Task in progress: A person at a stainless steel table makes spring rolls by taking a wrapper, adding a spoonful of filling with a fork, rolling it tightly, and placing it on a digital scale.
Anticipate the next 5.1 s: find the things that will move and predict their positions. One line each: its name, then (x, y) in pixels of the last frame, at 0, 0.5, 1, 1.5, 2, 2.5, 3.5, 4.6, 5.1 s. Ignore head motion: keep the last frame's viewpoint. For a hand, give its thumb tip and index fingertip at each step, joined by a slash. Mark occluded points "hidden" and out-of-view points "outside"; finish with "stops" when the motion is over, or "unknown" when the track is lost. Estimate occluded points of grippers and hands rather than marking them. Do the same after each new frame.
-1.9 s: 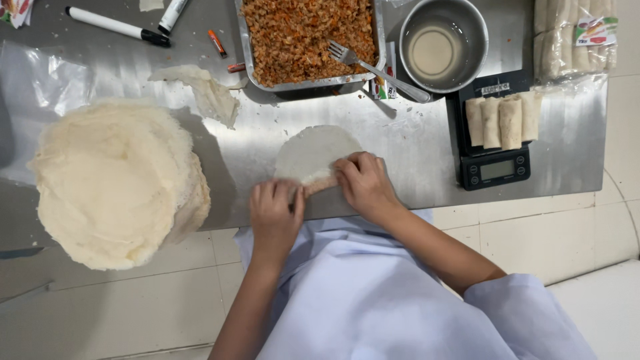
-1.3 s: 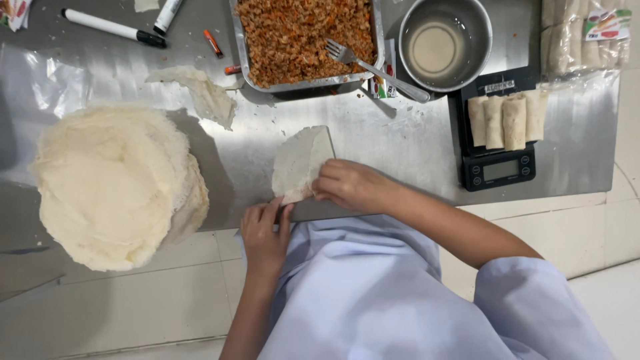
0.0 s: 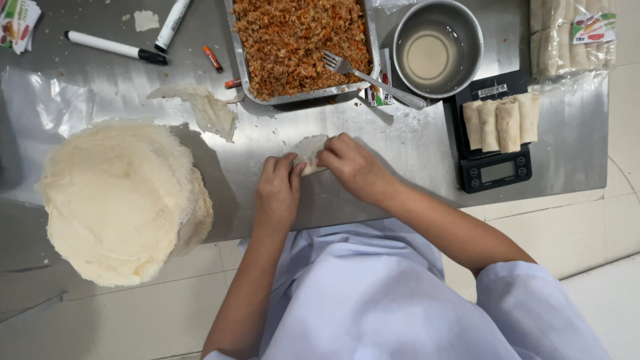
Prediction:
spring roll wrapper with filling: (311, 157) (316, 163) (350, 179) (324, 168) (328, 180) (330, 181) hidden hidden hidden
bunch of spring rolls: (501, 123) (501, 123) (501, 123) (501, 123) (501, 123) (501, 123) (499, 118) (386, 160) (385, 162)
left hand: (301, 165)/(299, 165) (317, 175)/(312, 161) (350, 174)/(358, 166) (321, 162)/(325, 146) (317, 192)/(314, 181) (326, 193)/(321, 177) (481, 128)/(450, 116) (386, 170)/(353, 156) (382, 175)/(362, 162)
right hand: (316, 162)/(320, 160) (324, 166)/(317, 159) (421, 103)/(432, 92) (362, 176)/(343, 163) (337, 181)/(338, 182) (342, 180)/(341, 177) (573, 106)/(556, 95) (463, 165)/(466, 148) (531, 188)/(526, 170)

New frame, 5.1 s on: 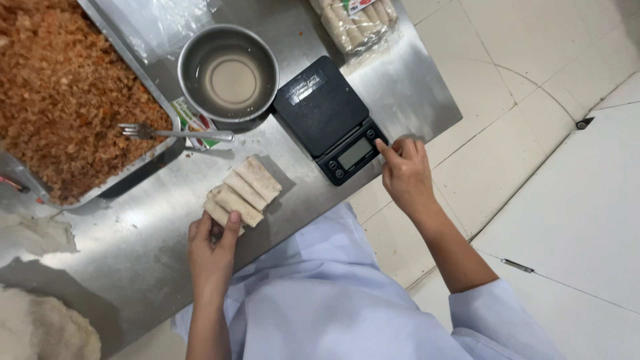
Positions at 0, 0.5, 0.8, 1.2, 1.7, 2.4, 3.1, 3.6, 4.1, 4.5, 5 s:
bunch of spring rolls: (243, 195) (242, 189) (239, 193) (248, 194) (305, 127) (319, 106) (323, 111) stops
left hand: (234, 213)/(220, 205) (236, 205)/(211, 201) (234, 205)/(211, 201) (242, 207)/(222, 196) (299, 146)/(271, 127) (313, 115)/(288, 111) (302, 121)/(286, 121) (297, 129)/(287, 127) (311, 129)/(292, 129) (282, 147)/(277, 148) (221, 214)/(217, 212)
right hand: (391, 154)/(377, 140) (333, 157)/(328, 143) (245, 173)/(253, 158) (260, 178)/(263, 162) (324, 110)/(321, 97) (342, 80)/(341, 75) (356, 91)/(362, 75) (389, 92)/(394, 84) (394, 103)/(401, 94) (421, 103)/(424, 96) (389, 101)/(388, 104)

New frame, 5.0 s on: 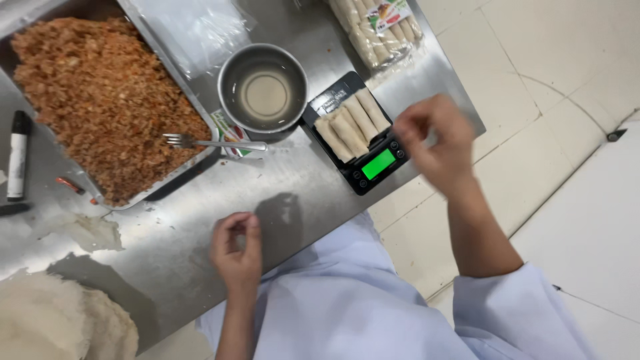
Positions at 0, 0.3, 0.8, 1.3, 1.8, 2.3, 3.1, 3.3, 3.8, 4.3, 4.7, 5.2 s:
spring roll wrapper with filling: hidden hidden hidden hidden hidden hidden outside (19, 343) (216, 249) (225, 236) (228, 232) (224, 240)
left hand: (248, 220)/(245, 217) (310, 186)/(298, 166) (229, 230)/(225, 220) (180, 268)/(172, 265) (178, 270)/(175, 268) (179, 270)/(176, 267) (55, 326)/(28, 325) outside (197, 279)/(198, 262) (233, 292)/(226, 276) (258, 282)/(257, 275) (249, 282)/(244, 270)
right hand: (412, 117)/(410, 120) (324, 148)/(329, 131) (457, 76)/(474, 65) (201, 4)/(201, 10) (54, 74)/(39, 51) (171, 252)/(173, 247) (242, 248)/(241, 245) (210, 253)/(201, 227) (212, 226)/(209, 217) (237, 260)/(232, 255) (248, 289)/(244, 279) (249, 264)/(251, 264)

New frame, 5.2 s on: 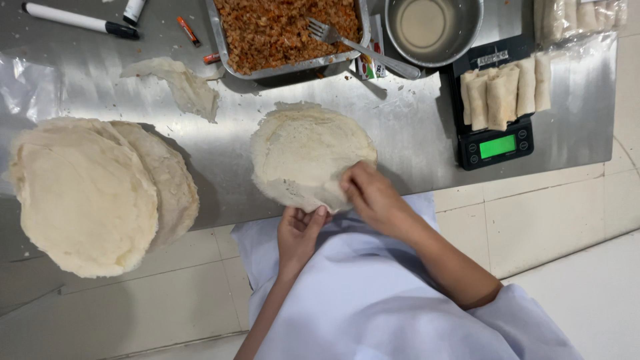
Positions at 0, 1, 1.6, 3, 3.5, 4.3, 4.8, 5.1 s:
spring roll wrapper with filling: (313, 158) (335, 177) (341, 171) (368, 171) (341, 161) (337, 154) (298, 129) (298, 137)
thin round wrapper: hidden hidden hidden (217, 174) (85, 199) stops
metal fork: (361, 49) (361, 49) (361, 49) (361, 49) (361, 49) (345, 40) (343, 38) (344, 58)
left hand: (323, 207)/(314, 195) (307, 189)/(298, 181) (308, 180)/(298, 173) (145, 159)/(157, 182) (262, 163)/(280, 162) (329, 164)/(326, 155) (306, 147)/(299, 143) (338, 207)/(320, 190)
right hand: (341, 189)/(340, 190) (303, 208)/(307, 164) (315, 176)/(312, 167) (417, 125)/(422, 125) (365, 116)/(360, 86) (365, 40)/(356, 42) (350, 38)/(342, 35) (363, 59)/(349, 51)

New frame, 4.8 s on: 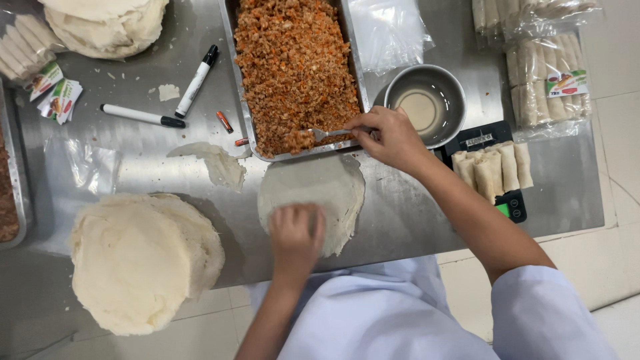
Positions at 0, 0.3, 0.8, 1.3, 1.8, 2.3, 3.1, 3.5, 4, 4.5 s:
spring roll wrapper with filling: (312, 203) (312, 209) (312, 209) (312, 209) (311, 204) (311, 193) (314, 209) (305, 212) (299, 211) (308, 208)
metal fork: (350, 131) (351, 148) (361, 216) (362, 218) (363, 173) (364, 126) stops
left hand: (319, 216)/(312, 212) (347, 269)/(331, 253) (332, 263)/(326, 255) (328, 261)/(325, 256) (322, 254)/(322, 247) (299, 197)/(293, 196) (306, 227)/(297, 231) (325, 232)/(326, 226) (296, 248)/(284, 239) (318, 238)/(321, 231)
right hand: (356, 132)/(350, 130) (366, 150)/(355, 144) (379, 213)/(370, 212) (382, 218)/(374, 218) (404, 164)/(399, 167) (308, 228)/(308, 215) (336, 216)/(336, 209) (345, 223)/(348, 221) (309, 240)/(305, 231) (322, 231)/(312, 223)

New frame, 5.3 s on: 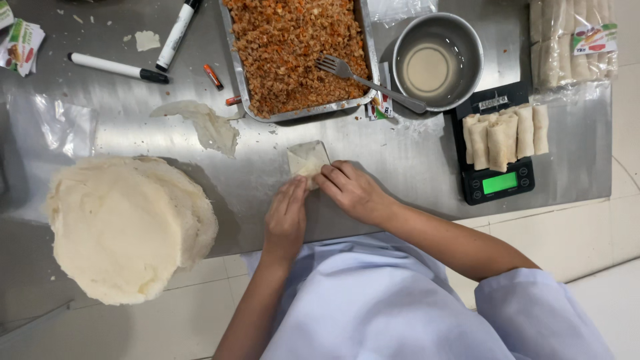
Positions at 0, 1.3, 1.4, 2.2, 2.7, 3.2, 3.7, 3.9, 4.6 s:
spring roll wrapper with filling: (309, 163) (339, 187) (344, 188) (330, 180) (321, 187) (324, 192) (405, 220) (456, 214) (542, 159)
left hand: (304, 193)/(305, 179) (343, 183)/(354, 174) (348, 182)/(359, 172) (328, 173)/(330, 155) (315, 188)/(310, 180) (322, 202)/(320, 190) (403, 228)/(406, 209) (466, 216)/(470, 199) (520, 153)/(557, 90)
right hand: (318, 185)/(314, 177) (427, 146)/(429, 127) (422, 121)/(436, 98) (349, 203)/(350, 180) (327, 178)/(330, 178) (344, 193)/(339, 187) (445, 228)/(429, 217) (491, 233)/(484, 212) (571, 177)/(572, 164)

